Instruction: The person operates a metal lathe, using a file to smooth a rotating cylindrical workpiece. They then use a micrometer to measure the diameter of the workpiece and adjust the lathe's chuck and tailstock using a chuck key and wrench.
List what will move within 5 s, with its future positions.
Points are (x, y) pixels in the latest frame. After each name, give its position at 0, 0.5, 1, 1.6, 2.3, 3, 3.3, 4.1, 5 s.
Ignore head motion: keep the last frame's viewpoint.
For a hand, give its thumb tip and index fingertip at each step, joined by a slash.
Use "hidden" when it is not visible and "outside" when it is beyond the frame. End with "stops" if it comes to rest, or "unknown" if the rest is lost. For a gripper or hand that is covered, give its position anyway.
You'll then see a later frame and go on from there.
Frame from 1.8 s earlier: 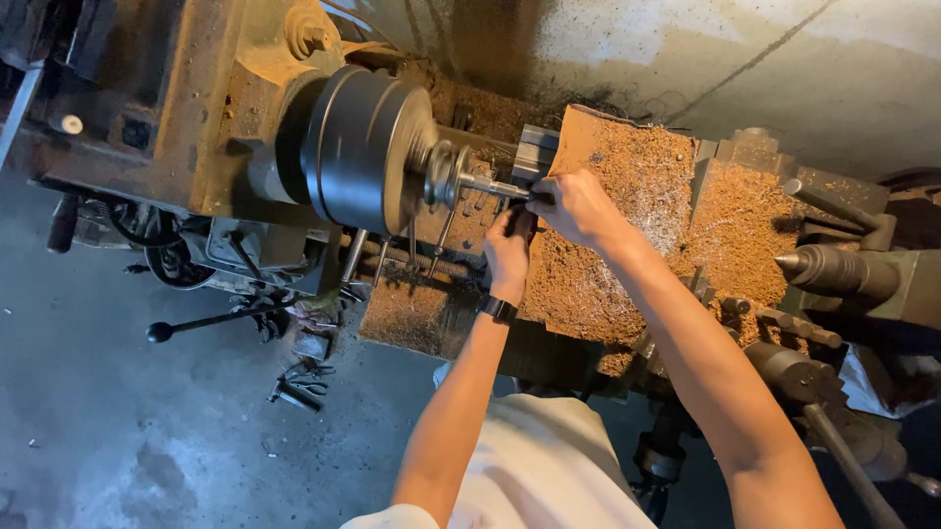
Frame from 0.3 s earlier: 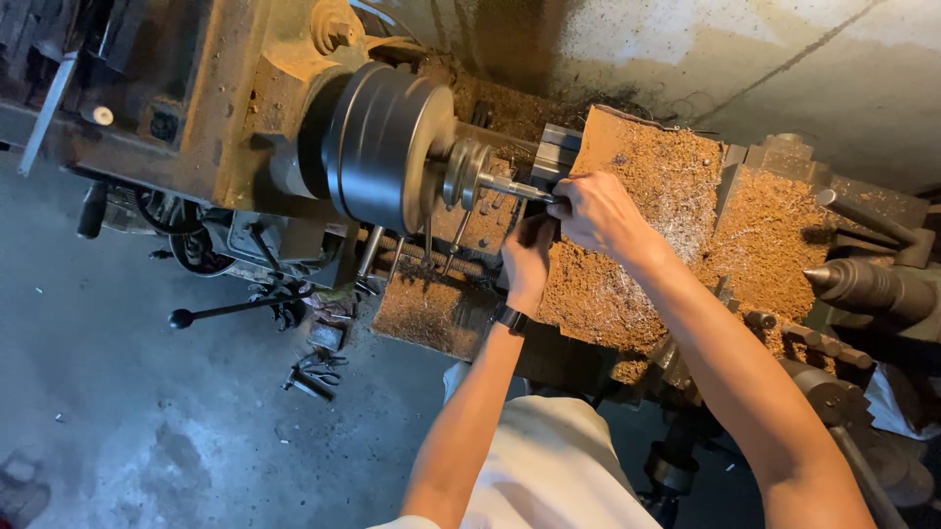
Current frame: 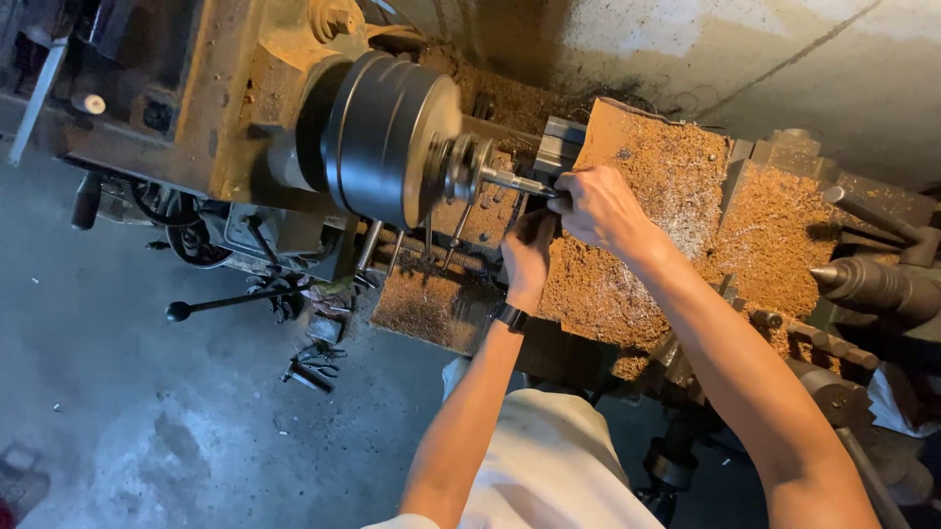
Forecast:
abrasive cloth strip: (550, 206) (553, 205) (551, 205) (563, 207) (460, 323) (366, 248) hidden hidden hidden
left hand: (549, 220)/(549, 210) (550, 222)/(550, 211) (547, 219)/(552, 211) (559, 223)/(560, 214) (274, 249)/(253, 227) (348, 282)/(337, 257) (122, 26)/(117, 42) (665, 377)/(692, 358) (628, 342)/(638, 339)
right hand: (560, 199)/(566, 199) (560, 199)/(565, 201) (564, 202)/(569, 203) (572, 206)/(575, 201) (496, 302)/(475, 305) (384, 264)/(378, 234) (389, 239)/(387, 179) (848, 484)/(878, 483) outside

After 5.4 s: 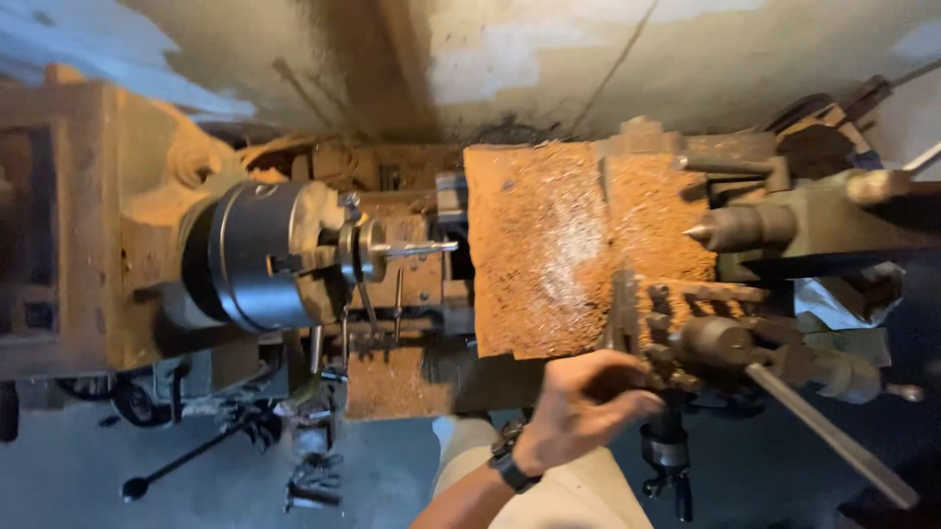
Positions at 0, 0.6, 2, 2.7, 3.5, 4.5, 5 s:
micrometer: hidden (489, 232) (470, 223) (470, 220) (603, 247) (895, 232) hidden
left hand: (649, 400)/(641, 368) (500, 287)/(513, 279) (485, 272)/(496, 267) (485, 274)/(497, 269) (585, 317)/(577, 297) (590, 354)/(595, 323) (146, 374)/(138, 370)
right hand: (866, 343)/(867, 315) (500, 229)/(485, 208) (461, 206)/(461, 184) (467, 192)/(464, 158) (596, 293)/(589, 262) (898, 254)/(913, 235) unknown

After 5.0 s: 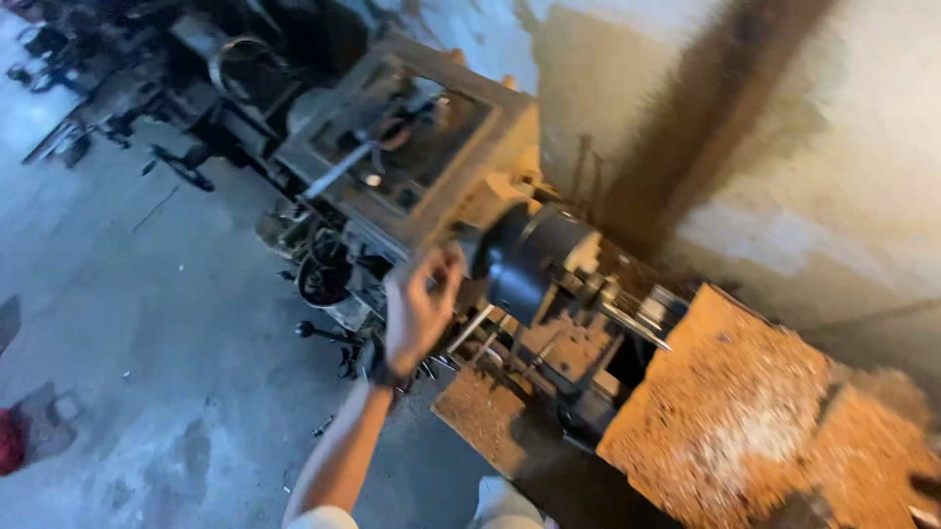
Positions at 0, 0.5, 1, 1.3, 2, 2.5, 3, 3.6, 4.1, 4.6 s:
abrasive cloth strip: (393, 135) (404, 134) (649, 365) (660, 433) (671, 491) (671, 471) (680, 495) (682, 459) (672, 358) (673, 362)
left hand: (459, 260)/(457, 254) (389, 132)/(380, 126) (610, 356)/(622, 336) (563, 383)/(567, 365) (403, 283)/(391, 288) (646, 486)/(653, 468) (647, 516)/(673, 505) (655, 456)/(657, 449) (651, 366)/(654, 359) (651, 368)/(653, 360)

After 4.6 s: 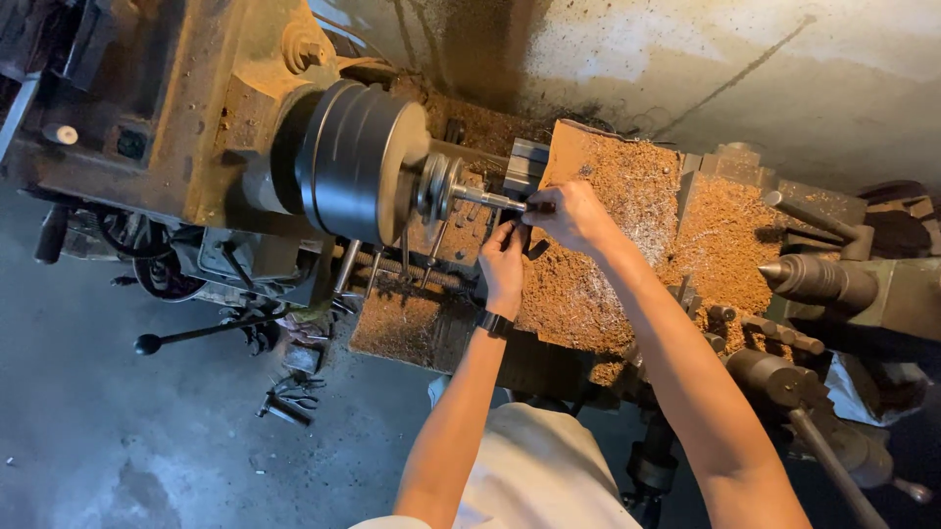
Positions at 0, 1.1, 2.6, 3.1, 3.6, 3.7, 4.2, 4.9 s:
abrasive cloth strip: (529, 217) (522, 220) (522, 218) (521, 218) (523, 220) (525, 221) (496, 301) (486, 311)
left hand: (519, 229)/(520, 220) (519, 238)/(519, 225) (522, 241)/(523, 229) (522, 240)/(522, 228) (523, 241)/(522, 230) (525, 241)/(524, 229) (252, 266)/(207, 263) (438, 344)/(442, 318)
right hand: (531, 220)/(530, 204) (523, 213)/(537, 215) (533, 211)/(533, 213) (538, 209)/(541, 216) (541, 210)/(542, 215) (540, 210)/(544, 217) (525, 303)/(524, 282) (507, 327)/(513, 288)

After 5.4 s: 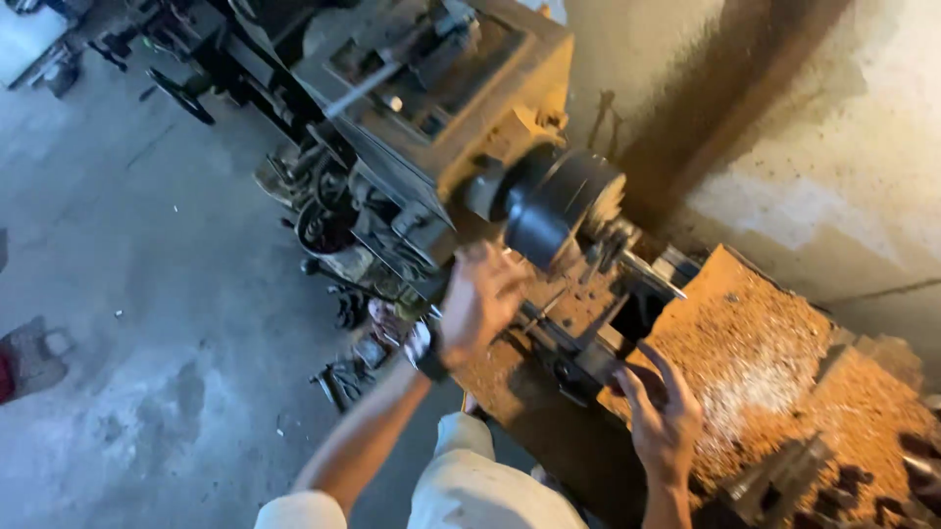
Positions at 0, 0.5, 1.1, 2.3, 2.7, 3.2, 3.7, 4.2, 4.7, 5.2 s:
round die holder with handle: hidden hidden hidden hidden hidden hidden outside (651, 385) (685, 358) (679, 349)
left hand: (525, 286)/(523, 271) (441, 70)/(430, 47) (593, 177)/(596, 150) (593, 174)/(599, 133) outside outside (641, 26)/outside (633, 386)/(638, 383) (657, 376)/(660, 370) (647, 369)/(649, 362)
right hand: (627, 371)/(641, 344) (554, 333)/(561, 324) (594, 373)/(596, 365) (923, 13)/outside unknown

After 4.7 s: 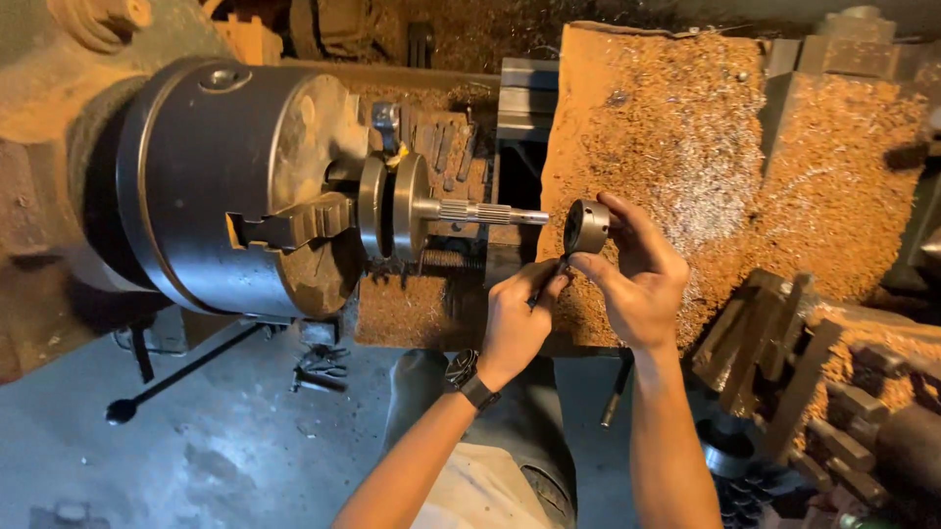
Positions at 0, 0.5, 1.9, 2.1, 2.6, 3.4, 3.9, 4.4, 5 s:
round die holder with handle: (582, 235) (568, 228) (537, 243) (548, 236) (537, 219) (544, 216) (542, 201) (537, 255) (530, 242)
lathe chuck: (238, 188) (238, 188) (238, 188) (238, 188) (266, 202) (274, 182) (275, 190) stops
left hand: (561, 279)/(561, 263) (545, 274)/(544, 258) (531, 344)/(534, 297) (532, 326)/(540, 259) (298, 215)/(209, 107) (307, 232)/(258, 160) (303, 236)/(256, 166) (300, 236)/(255, 167) (287, 234)/(252, 167)
right hand: (575, 260)/(607, 199) (555, 254)/(583, 188) (552, 231)/(544, 198) (562, 185)/(555, 209) (570, 182)/(552, 178) (637, 227)/(602, 166) (633, 171)/(600, 112) (624, 314)/(572, 220) (508, 345)/(526, 301)

